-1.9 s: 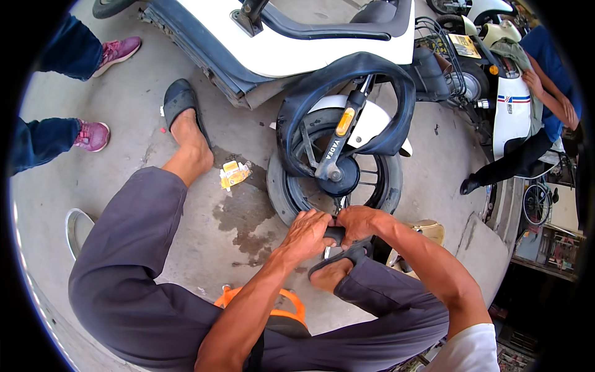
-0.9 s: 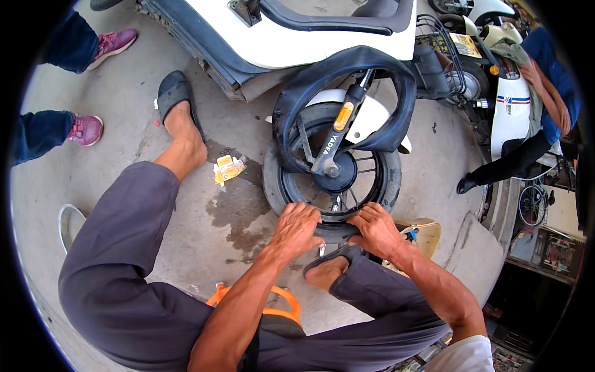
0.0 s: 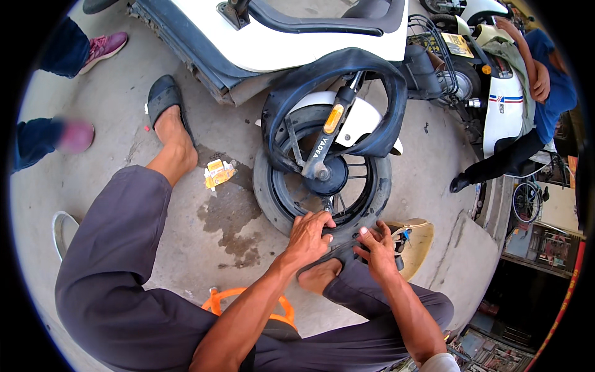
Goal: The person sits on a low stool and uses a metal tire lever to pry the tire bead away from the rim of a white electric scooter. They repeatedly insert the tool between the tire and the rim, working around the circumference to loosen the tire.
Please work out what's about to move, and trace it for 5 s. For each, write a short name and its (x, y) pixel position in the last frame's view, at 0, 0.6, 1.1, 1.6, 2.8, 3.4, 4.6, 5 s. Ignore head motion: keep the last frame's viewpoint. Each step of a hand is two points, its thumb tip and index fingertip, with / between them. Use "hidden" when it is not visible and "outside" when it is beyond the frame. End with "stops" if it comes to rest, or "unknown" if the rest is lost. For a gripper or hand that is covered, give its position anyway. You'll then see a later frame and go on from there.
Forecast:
left hand: (330, 238)/(331, 228) (328, 237)/(329, 226) (334, 238)/(334, 227) (306, 241)/(299, 218) (302, 241)/(304, 232) (287, 224)/(290, 215) (291, 219)/(291, 207) (282, 216)/(285, 210)
right hand: (365, 227)/(378, 221) (342, 218)/(356, 219) (346, 220)/(358, 219) (359, 213)/(376, 203) (297, 210)/(293, 235) (312, 251)/(302, 228) (293, 239)/(293, 222) (325, 248)/(313, 226)

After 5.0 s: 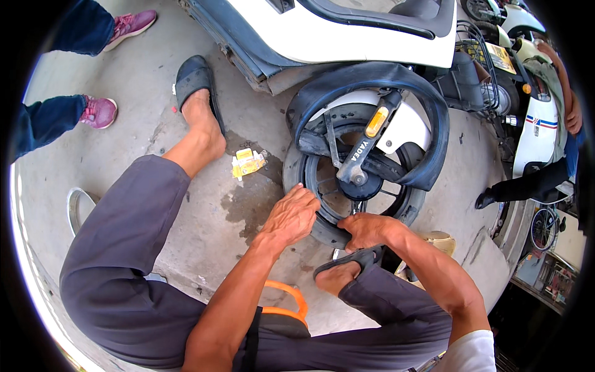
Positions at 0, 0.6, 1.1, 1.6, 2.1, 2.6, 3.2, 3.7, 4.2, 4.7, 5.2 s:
black rubber inner tube: (369, 126) (369, 126) (369, 126) (369, 126) (369, 126) (372, 146) (391, 154) (389, 104) (363, 97) (328, 91) (394, 104)
left hand: (310, 215)/(315, 209) (314, 217)/(313, 210) (316, 219)/(319, 204) (335, 236)/(335, 228) (300, 193)/(280, 180) (285, 181)/(264, 175) (311, 145)/(310, 129) (414, 77)/(415, 51) (390, 91)/(405, 37) (360, 72)/(343, 28) (474, 75)/(470, 69)
right hand: (349, 254)/(340, 228) (342, 253)/(335, 229) (321, 235)/(323, 223) (360, 252)/(357, 235) (407, 304)/(413, 293) (386, 323)/(384, 318) (382, 333)/(388, 327) (346, 371)/(353, 363) (366, 370)/(375, 360) (373, 371)/(381, 357) outside/(377, 365)

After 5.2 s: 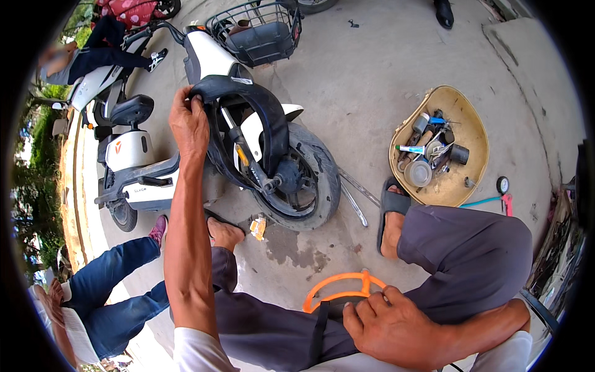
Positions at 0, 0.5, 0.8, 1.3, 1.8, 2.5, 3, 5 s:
scooter front wheel with black tire: (294, 177) (294, 177) (294, 177) (294, 177) (294, 177) (313, 167) (310, 168) (313, 161)
black rubber inner tube: (240, 132) (261, 134) stops
metal tire lever: (354, 204) (354, 204) (356, 206) (336, 264) (356, 276) (357, 232) (354, 230) (298, 187)
left hand: (194, 93)/(195, 89) (372, 237)/(370, 229) (372, 229)/(368, 224) (348, 260)/(337, 260) (374, 315)/(365, 310) (303, 213)/(300, 219) (301, 215)/(310, 221) (331, 208)/(337, 198)
right hand: (367, 328)/(366, 314) (375, 334)/(371, 313) (394, 321)/(381, 300) (387, 273)/(381, 240) (374, 279)/(376, 246) (369, 243)/(362, 222) (369, 246)/(362, 220) (280, 175)/(288, 171)

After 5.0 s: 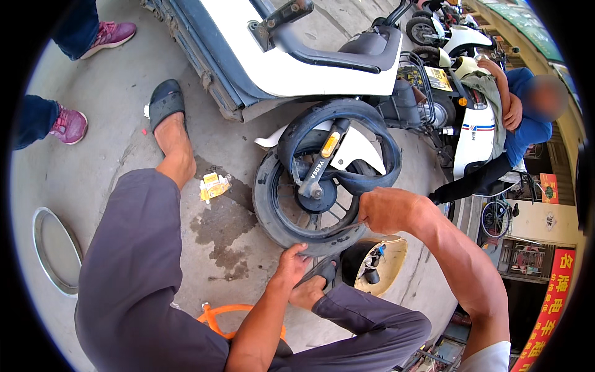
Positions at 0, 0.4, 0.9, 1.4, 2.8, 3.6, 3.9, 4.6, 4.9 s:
scooter front wheel with black tire: (314, 195) (318, 200) (315, 200) (315, 200) (308, 200) (301, 198) (299, 197) (313, 197) (313, 197)
black rubber inner tube: (339, 147) (339, 147) (339, 147) (339, 147) (339, 147) (339, 147) (339, 147) (339, 147) (345, 163)
metal tire lever: (346, 226) (343, 220) (353, 259) (347, 246) (305, 270) (286, 264) (276, 265) (261, 259) (261, 255)
left hand: (305, 245)/(306, 239) (304, 249)/(307, 241) (306, 250)/(308, 245) (304, 247)/(305, 246) (269, 185)/(250, 166) (267, 182)/(244, 160) (264, 183)/(242, 159) (315, 139)/(322, 108) (347, 145)/(351, 133)
right hand: (373, 219)/(373, 220) (361, 201)/(367, 204) (370, 290)/(365, 268) (361, 262)/(360, 261) (301, 286)/(316, 269) (281, 280)/(283, 283) (270, 282)/(273, 283) (259, 280)/(262, 273) (261, 281)/(262, 272)

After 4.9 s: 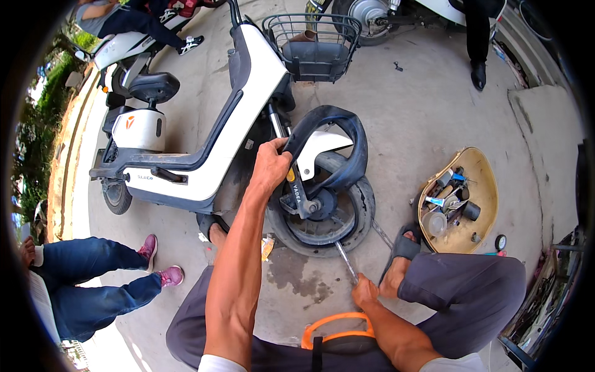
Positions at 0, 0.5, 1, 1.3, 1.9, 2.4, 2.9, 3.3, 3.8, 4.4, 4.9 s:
black rubber inner tube: (321, 156) (303, 230) (306, 230) (311, 231) (315, 235) (316, 232) (318, 229) (320, 228) (326, 218) (330, 212) (320, 220)
metal tire lever: (348, 264) (352, 267) (356, 271) (353, 263) (352, 262) (351, 262) (358, 271) (360, 270) (358, 264) (376, 261) (393, 202)
left hand: (286, 159)/(287, 142) (270, 273)/(272, 264) (305, 270)/(303, 273) (314, 269)/(315, 268) (318, 269)/(322, 260) (336, 254)/(333, 257) (336, 246)/(333, 247) (338, 245)/(337, 245) (330, 237)/(335, 237) (337, 237)/(344, 241) (281, 246)/(264, 239)
right hand: (358, 286)/(357, 278) (354, 282)/(354, 280) (359, 282)/(357, 281) (356, 282)/(358, 280) (357, 282)/(359, 281) (358, 284)/(358, 282) (360, 286)/(360, 284) (359, 285)/(359, 284) (354, 274)/(362, 267) (400, 289)/(403, 272) (392, 217)/(401, 207)

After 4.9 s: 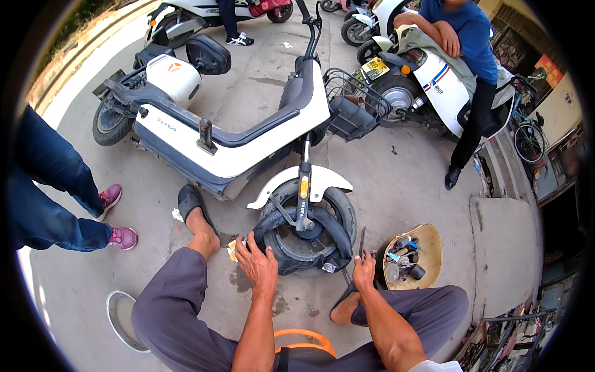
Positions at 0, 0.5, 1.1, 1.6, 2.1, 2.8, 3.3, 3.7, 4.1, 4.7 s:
black rubber inner tube: (302, 240) (314, 241) (311, 232) (310, 234) (307, 238) (307, 238) (305, 241) (302, 242) (296, 250) (324, 258)
metal tire lever: (362, 246) hidden hidden hidden hidden (347, 276) stops
left hand: (265, 249)/(252, 236) (286, 249)/(285, 234) (318, 270)/(319, 250) (324, 265)/(315, 256) (323, 255)/(312, 251) (332, 257)/(333, 258) (341, 267)/(342, 264) (341, 243)/(340, 234) (351, 234)/(351, 235) (318, 277)/(308, 256)
right hand: (358, 258)/(366, 253) (347, 254)/(351, 253) (347, 251)/(344, 250) (338, 247)/(358, 240) (338, 252)/(362, 242) (346, 256)/(368, 243) (345, 256)/(365, 245) (343, 253)/(363, 242) (340, 252)/(360, 244) (354, 228)/(367, 226)

